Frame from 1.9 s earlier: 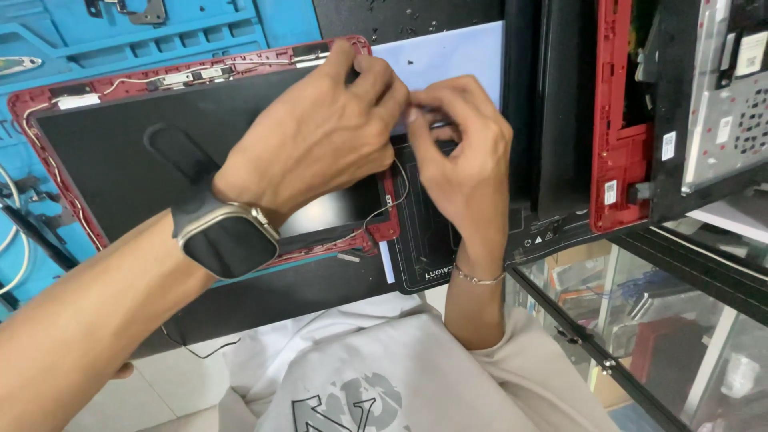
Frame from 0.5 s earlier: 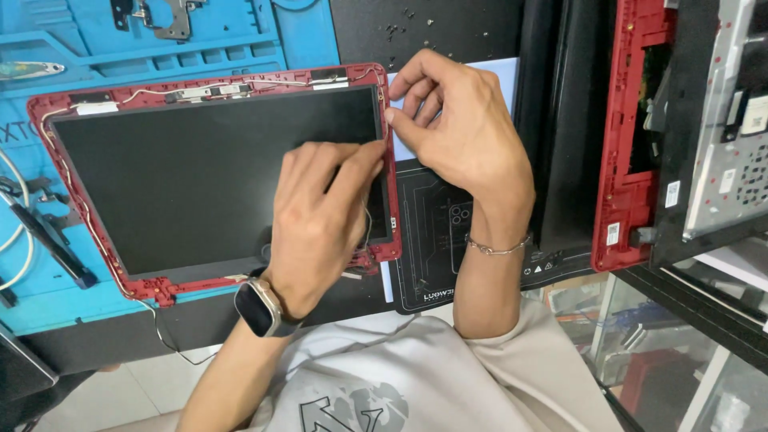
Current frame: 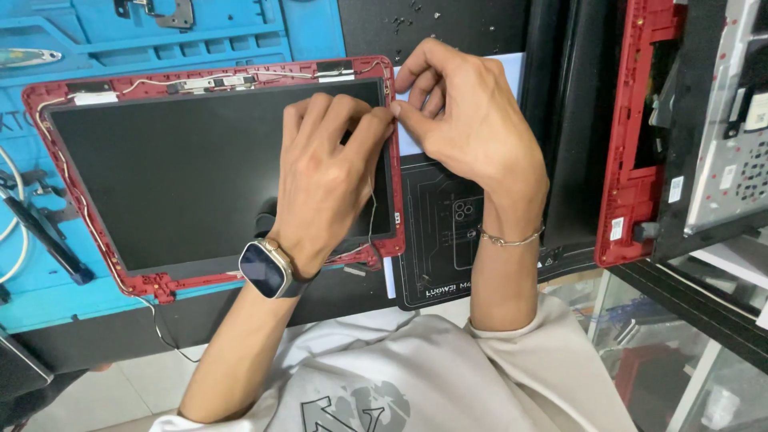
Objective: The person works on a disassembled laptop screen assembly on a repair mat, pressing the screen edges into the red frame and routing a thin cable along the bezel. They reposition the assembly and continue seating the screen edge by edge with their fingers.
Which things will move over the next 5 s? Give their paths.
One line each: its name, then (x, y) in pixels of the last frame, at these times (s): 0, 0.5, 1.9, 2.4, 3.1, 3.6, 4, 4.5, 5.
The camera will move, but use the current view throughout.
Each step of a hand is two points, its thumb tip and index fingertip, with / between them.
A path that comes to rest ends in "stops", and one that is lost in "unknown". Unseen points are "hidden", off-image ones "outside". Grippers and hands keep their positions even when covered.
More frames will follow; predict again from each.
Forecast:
left hand: (381, 137)/(390, 112) (390, 130)/(390, 114) (367, 153)/(376, 128) (368, 133)/(369, 121) (369, 139)/(380, 124) (367, 152)/(375, 128) (360, 151)/(370, 139) (371, 133)/(382, 133) (363, 152)/(385, 138)

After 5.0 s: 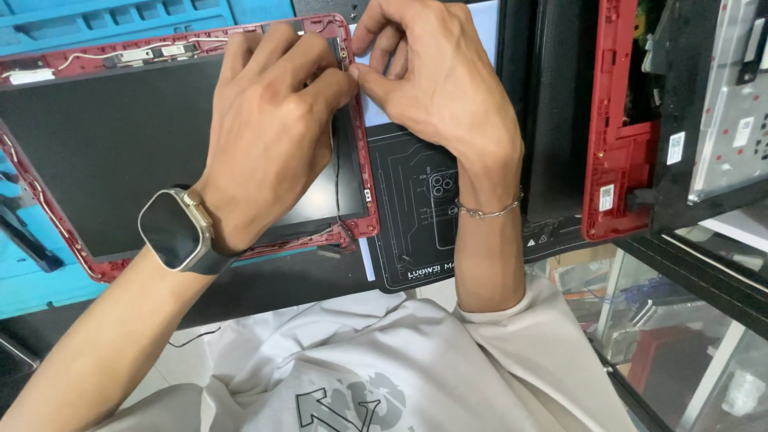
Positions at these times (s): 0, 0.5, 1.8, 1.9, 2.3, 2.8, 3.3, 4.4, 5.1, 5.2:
thin antenna cable: (336, 166) (340, 213) (364, 132) (369, 133) (360, 141) (361, 170) (356, 132) (360, 143) (347, 229) (342, 219)
left hand: (321, 113)/(341, 95) (349, 129)/(343, 101) (363, 193)/(373, 140) (374, 183)/(379, 137) (363, 198)/(366, 152) (324, 226)/(344, 189) (359, 168)/(353, 154) (330, 164)/(347, 119) (350, 165)/(341, 151) (344, 165)/(341, 149)
right hand: (360, 65)/(368, 42) (362, 70)/(367, 45) (348, 79)/(366, 50) (351, 85)/(365, 52) (355, 103)/(358, 46) (356, 113)/(357, 46) (356, 114)/(360, 45) (358, 114)/(361, 43) (358, 90)/(366, 48) (359, 89)/(367, 49)

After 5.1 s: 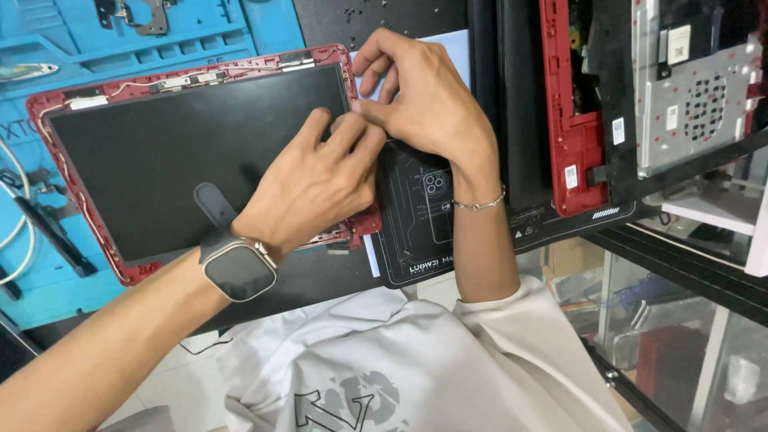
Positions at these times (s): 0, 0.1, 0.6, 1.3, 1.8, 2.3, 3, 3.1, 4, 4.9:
thin antenna cable: (350, 222) (345, 213) (355, 143) (353, 136) (328, 189) (355, 144) (336, 191) (354, 151) (354, 146) (357, 160)
left hand: (350, 165)/(343, 153) (346, 164)/(343, 151) (330, 178)/(352, 132) (339, 169)/(344, 130) (319, 168)/(347, 141) (333, 170)/(345, 134) (327, 174)/(352, 147) (329, 183)/(354, 142) (345, 198)/(343, 160) (368, 210)/(374, 177)
right hand: (355, 105)/(360, 71) (356, 104)/(361, 71) (355, 123)/(352, 63) (359, 123)/(351, 60) (356, 125)/(351, 65) (355, 127)/(349, 63) (353, 127)/(352, 66) (355, 131)/(351, 67) (353, 131)/(350, 65) (351, 134)/(344, 69)

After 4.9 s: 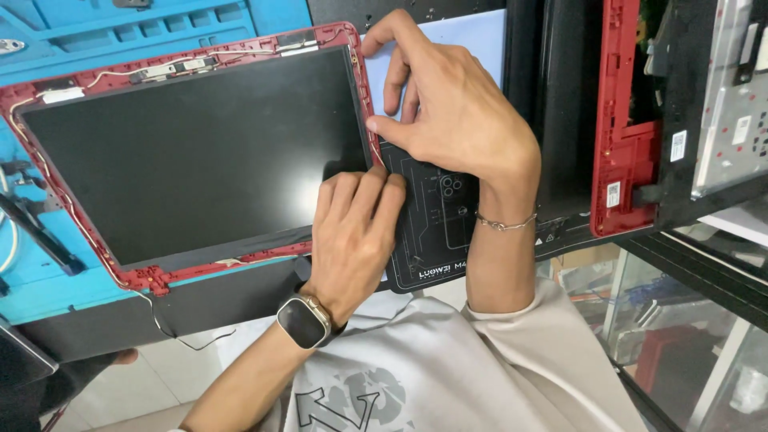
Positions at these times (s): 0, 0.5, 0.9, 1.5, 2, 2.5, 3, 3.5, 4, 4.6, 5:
thin antenna cable: (378, 156) (383, 169) (378, 171) (375, 158) (374, 160) (380, 168) (379, 181) stops
left hand: (388, 211)/(398, 177) (392, 227)/(401, 197) (374, 219)/(379, 183) (369, 211)/(376, 165) (358, 200)/(373, 164) (381, 179)/(378, 166) (379, 226)/(382, 198) (378, 220)/(380, 197) (370, 213)/(374, 190) (361, 231)/(370, 184) (368, 218)/(378, 185)
right hand: (372, 125)/(368, 49) (375, 149)/(364, 52) (374, 147)/(364, 54) (376, 149)/(364, 56) (374, 147)/(365, 56) (375, 145)/(367, 57) (376, 152)/(362, 58) (377, 164)/(357, 55) (376, 166)/(355, 56) (377, 167)/(359, 56) (379, 167)/(363, 58)

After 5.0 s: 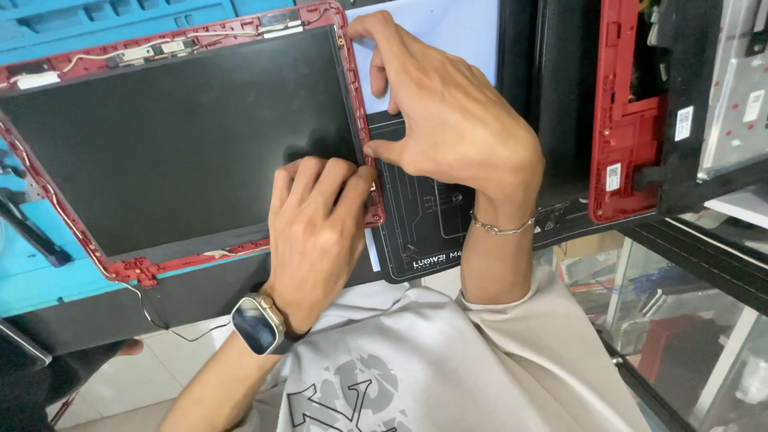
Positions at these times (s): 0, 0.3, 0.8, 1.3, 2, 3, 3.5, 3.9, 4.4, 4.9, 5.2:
thin antenna cable: (370, 164) (373, 166) (371, 175) (369, 171) (374, 186) (374, 203) (373, 201) (372, 203) (369, 197) (369, 171) (369, 160)
left hand: (362, 205)/(372, 170) (368, 208)/(380, 177) (367, 235)/(384, 188) (363, 217)/(371, 176) (369, 235)/(376, 198) (374, 240)/(377, 216) (366, 243)/(370, 214) (366, 242)/(370, 213) (364, 236)/(365, 212) (354, 225)/(363, 181) (360, 231)/(348, 214)
right hand: (373, 152)/(355, 33) (370, 151)/(352, 35) (371, 151)/(347, 33) (373, 154)/(355, 35) (375, 162)/(352, 47) (378, 174)/(347, 57) (379, 179)/(343, 54) (382, 193)/(344, 72) (381, 200)/(342, 93) (382, 201)/(377, 133) (402, 197)/(387, 165)

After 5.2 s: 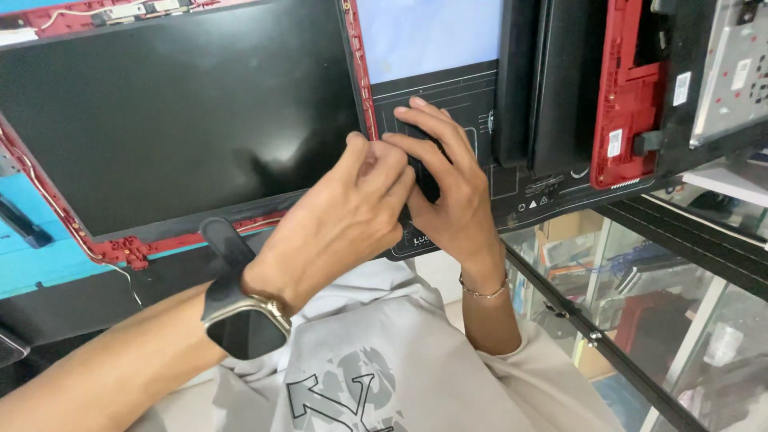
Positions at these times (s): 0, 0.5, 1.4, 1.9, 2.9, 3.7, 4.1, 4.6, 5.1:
thin antenna cable: (372, 130) (380, 153) (382, 150) (373, 158) (375, 172) stops
left hand: (363, 203)/(350, 186) (332, 189)/(370, 153) (351, 203)/(347, 186) (313, 194)/(358, 156) (366, 214)/(370, 189) (361, 215)/(369, 180) (367, 209)/(377, 178) (370, 218)/(375, 188) (360, 220)/(370, 186)
right hand: (404, 169)/(391, 133) (390, 173)/(390, 154) (405, 173)/(391, 163) (396, 180)/(372, 172) (404, 180)/(375, 168) (406, 171)/(373, 168) (404, 173)/(375, 169) (403, 172)/(372, 170) (411, 185)/(383, 178)

